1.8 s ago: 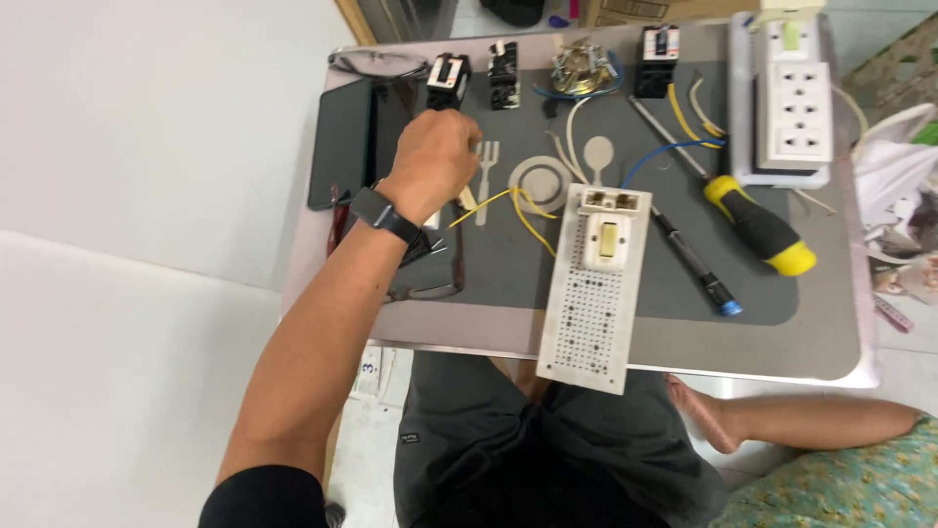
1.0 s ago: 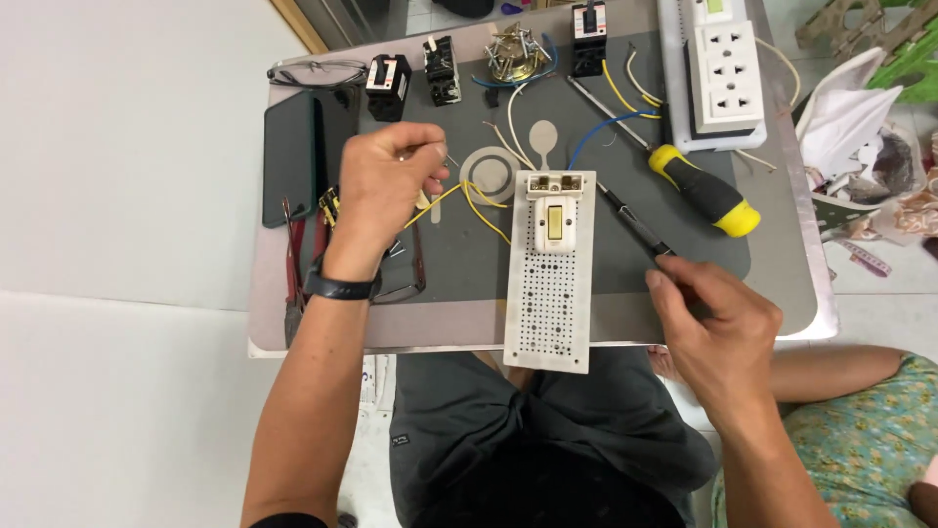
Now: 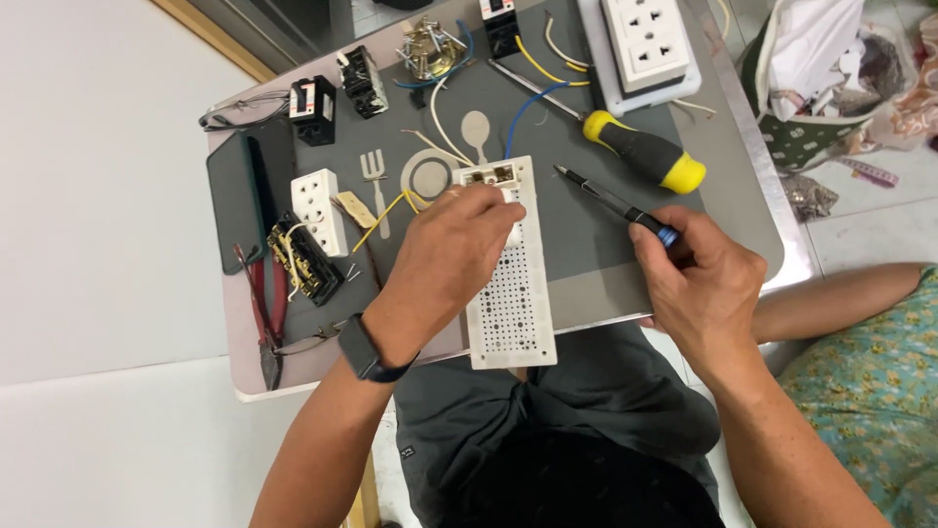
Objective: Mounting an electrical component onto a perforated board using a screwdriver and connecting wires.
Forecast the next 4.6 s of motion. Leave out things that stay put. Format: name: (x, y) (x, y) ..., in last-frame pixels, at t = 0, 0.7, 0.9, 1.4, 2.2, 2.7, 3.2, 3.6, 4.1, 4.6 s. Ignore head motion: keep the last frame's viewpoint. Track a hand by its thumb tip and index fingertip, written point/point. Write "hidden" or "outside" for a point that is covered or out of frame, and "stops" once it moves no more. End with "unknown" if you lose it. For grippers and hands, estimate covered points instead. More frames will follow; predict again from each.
slim black screwdriver with blue cap: (619, 205) (649, 260) (639, 287) (590, 206) (595, 254) (619, 215) (526, 190) (506, 191) (500, 199) (505, 208)
left hand: (508, 219)/(523, 204) (505, 260)/(500, 200) (511, 264)/(499, 205) (506, 264)/(495, 199) (506, 258)/(488, 198) (505, 257)/(495, 199) (503, 265)/(494, 205) (507, 269)/(498, 205) (507, 270)/(497, 206) (508, 266)/(507, 225)
right hand: (640, 224)/(655, 214) (734, 201)/(745, 160) (654, 190)/(638, 159) (557, 204)/(548, 167) (618, 191)/(595, 175) (694, 154)/(680, 133) (542, 174)/(533, 143) (526, 177)/(509, 148) (524, 186)/(502, 160) (542, 203)/(517, 183)

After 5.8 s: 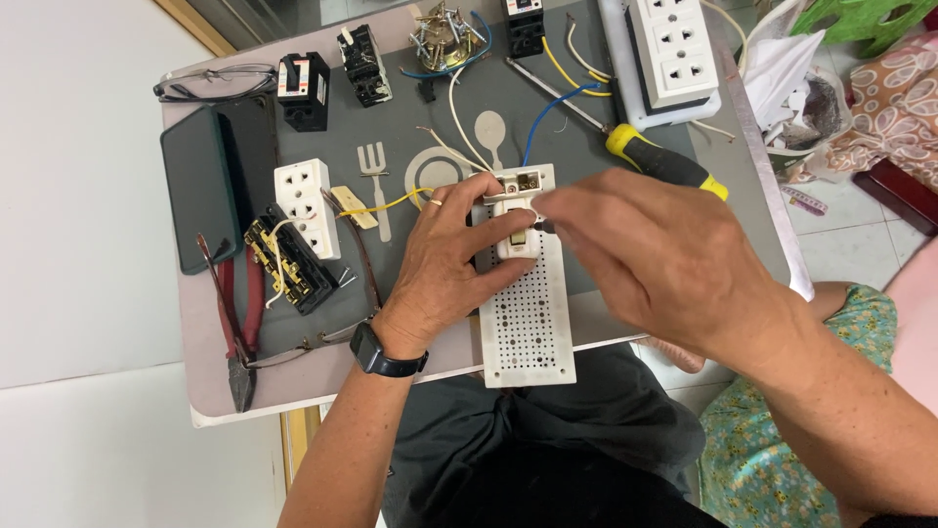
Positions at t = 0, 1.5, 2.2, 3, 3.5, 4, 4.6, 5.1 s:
white perforated board with switch and wires: (522, 276) (528, 271) (527, 267) (526, 272) (524, 274) (531, 272) (537, 267) (533, 259)
slim black screwdriver with blue cap: (551, 226) hidden hidden hidden (559, 165) (703, 228) (672, 249) (672, 247)
left hand: (528, 270)/(533, 221) (525, 263)/(517, 203) (520, 262)/(512, 195) (524, 264)/(516, 196) (522, 266)/(514, 197) (535, 244)/(504, 185) (523, 235)/(512, 191) (524, 230)/(502, 190)
right hand: (570, 223)/(547, 204) (517, 163)/(540, 149) (523, 158)/(531, 125) (545, 162)/(505, 133) (522, 158)/(534, 108) (708, 223)/(728, 161) (689, 242)/(691, 202) (688, 242)/(690, 199)

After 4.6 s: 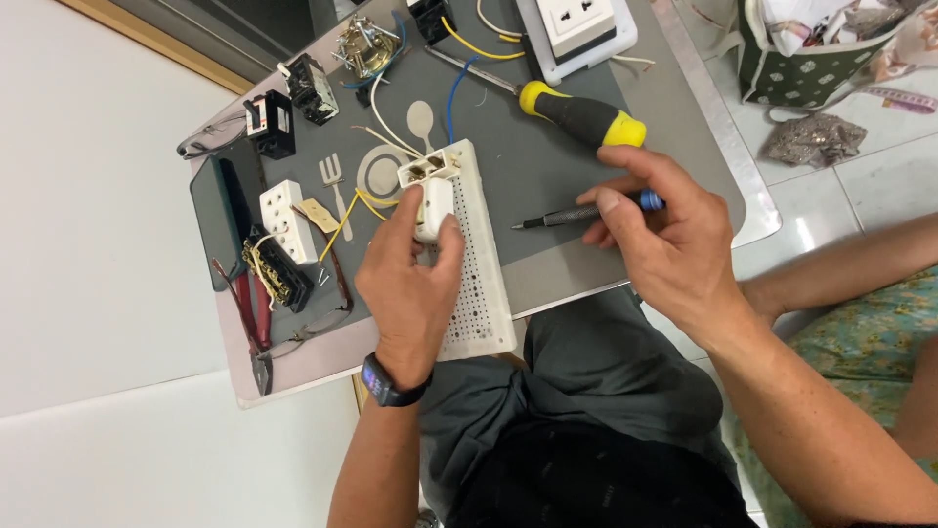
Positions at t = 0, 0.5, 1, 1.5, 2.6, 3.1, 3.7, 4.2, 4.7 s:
slim black screwdriver with blue cap: (589, 213) (587, 211) (589, 213) (590, 217) (590, 215) (589, 213) (570, 167) (434, 180) (428, 180)
left hand: (443, 223)/(412, 186) (443, 219)/(412, 186) (450, 227)/(415, 200) (452, 231)/(425, 205) (454, 243)/(428, 205) (445, 246)/(428, 210) (456, 244)/(440, 203) (453, 251)/(420, 194) (460, 249)/(405, 179)
right hand: (607, 202)/(600, 158) (606, 202)/(598, 155) (603, 206)/(601, 158) (597, 214)/(598, 164) (594, 214)/(591, 167) (593, 213)/(590, 166) (595, 179)/(608, 78) (448, 158)/(411, 108) (440, 156)/(403, 105)

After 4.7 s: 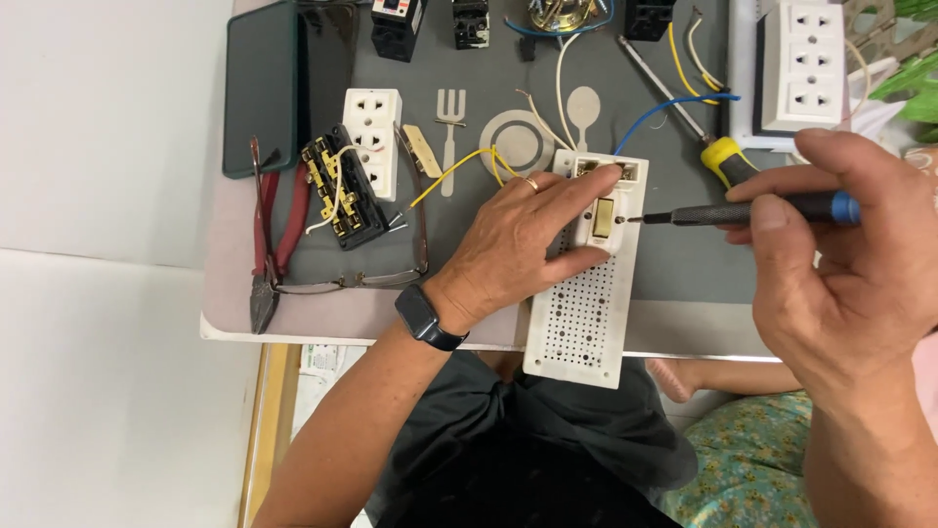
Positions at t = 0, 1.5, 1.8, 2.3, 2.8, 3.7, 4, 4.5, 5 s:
slim black screwdriver with blue cap: (740, 214) (680, 221) (686, 191) (669, 189) (687, 190) (664, 183) (673, 192) (675, 186) (676, 181)
left hand: (595, 262)/(610, 172) (599, 256)/(616, 188) (596, 255)/(614, 170) (589, 252)/(607, 170) (591, 250)/(608, 165) (590, 252)/(606, 197) (589, 263)/(603, 207) (590, 266)/(607, 206) (589, 268)/(609, 195)
right hand: (769, 198)/(817, 138) (692, 217)/(688, 179) (675, 182)/(684, 158) (684, 187)/(674, 155) (686, 165)/(745, 163) (675, 168)/(671, 156) (685, 178)/(674, 150) (649, 173)/(641, 144) (667, 152)/(690, 151)

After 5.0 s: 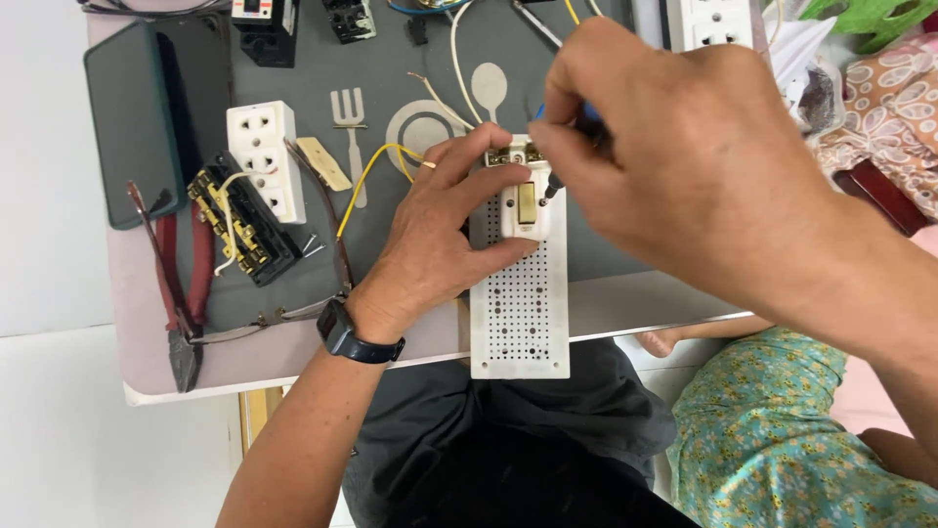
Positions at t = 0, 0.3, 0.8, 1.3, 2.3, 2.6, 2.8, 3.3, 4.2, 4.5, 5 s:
white perforated board with switch and wires: (519, 257) (521, 259) (518, 260) (526, 257) (528, 255) (525, 253) (523, 251) (523, 247) (543, 267) stops
slim black screwdriver with blue cap: (569, 153) (567, 155) (595, 162) hidden hidden (565, 179) (562, 164) (633, 163) (689, 155) (692, 159) (681, 341)
left hand: (521, 253)/(523, 174) (526, 254)/(504, 131) (525, 255)/(511, 133) (530, 251)/(515, 131) (525, 249)/(516, 127) (522, 247)/(515, 123) (525, 244)/(514, 125) (524, 240)/(516, 127) (470, 163)/(494, 135) (529, 211)/(539, 192) (479, 263)/(479, 205)
right hand: (555, 122)/(575, 117) (571, 154)/(542, 112) (607, 159)/(638, 126) (564, 174)/(634, 142) (597, 168)/(640, 154) (620, 143)/(589, 142) (603, 151)/(632, 130) (659, 167)/(675, 130) (718, 199)/(690, 196) (720, 204)/(691, 199) (637, 319)/(639, 310)

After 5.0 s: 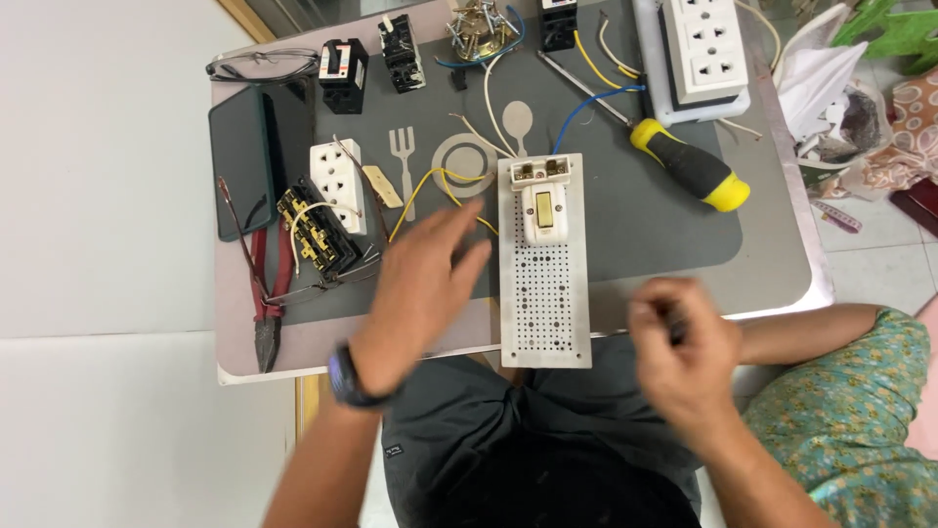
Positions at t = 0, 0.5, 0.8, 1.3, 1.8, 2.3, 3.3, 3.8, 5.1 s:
white perforated board with switch and wires: (544, 260) (571, 232) (560, 258) (567, 265) (577, 257) (589, 262) (584, 267) stops
slim black screwdriver with blue cap: (676, 323) (611, 309) (663, 282) (671, 273) (681, 255) (674, 270) (669, 334) (669, 341) (673, 347)
left hand: (488, 251)/(488, 203) (498, 287)/(502, 252) (525, 249)/(554, 202) (524, 246)/(546, 193) (539, 228)/(538, 217) (529, 258)/(549, 229) (524, 256)/(534, 224) (526, 258)/(532, 230) (524, 260)/(556, 222)
right hand: (634, 304)/(634, 295) (575, 324)/(604, 235) (648, 337)/(609, 253) (648, 337)/(608, 260) (656, 325)/(612, 253) (666, 338)/(628, 275) (663, 322)/(629, 272) (668, 333)/(628, 280) (653, 319)/(639, 291)

